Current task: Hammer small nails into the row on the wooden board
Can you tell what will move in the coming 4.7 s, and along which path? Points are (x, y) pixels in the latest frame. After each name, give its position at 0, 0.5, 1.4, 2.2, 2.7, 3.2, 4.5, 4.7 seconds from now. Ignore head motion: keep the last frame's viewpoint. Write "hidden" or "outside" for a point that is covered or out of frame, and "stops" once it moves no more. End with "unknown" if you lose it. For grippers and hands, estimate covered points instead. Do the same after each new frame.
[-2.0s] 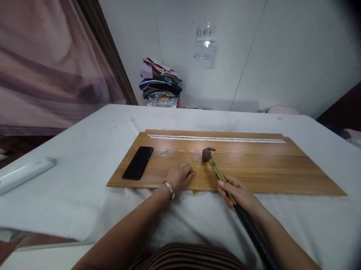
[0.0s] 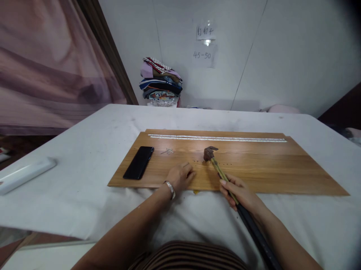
claw hammer with yellow and black handle: (236, 200) (234, 200) (228, 192) (224, 187) (225, 186) (225, 190) (233, 202) (235, 205)

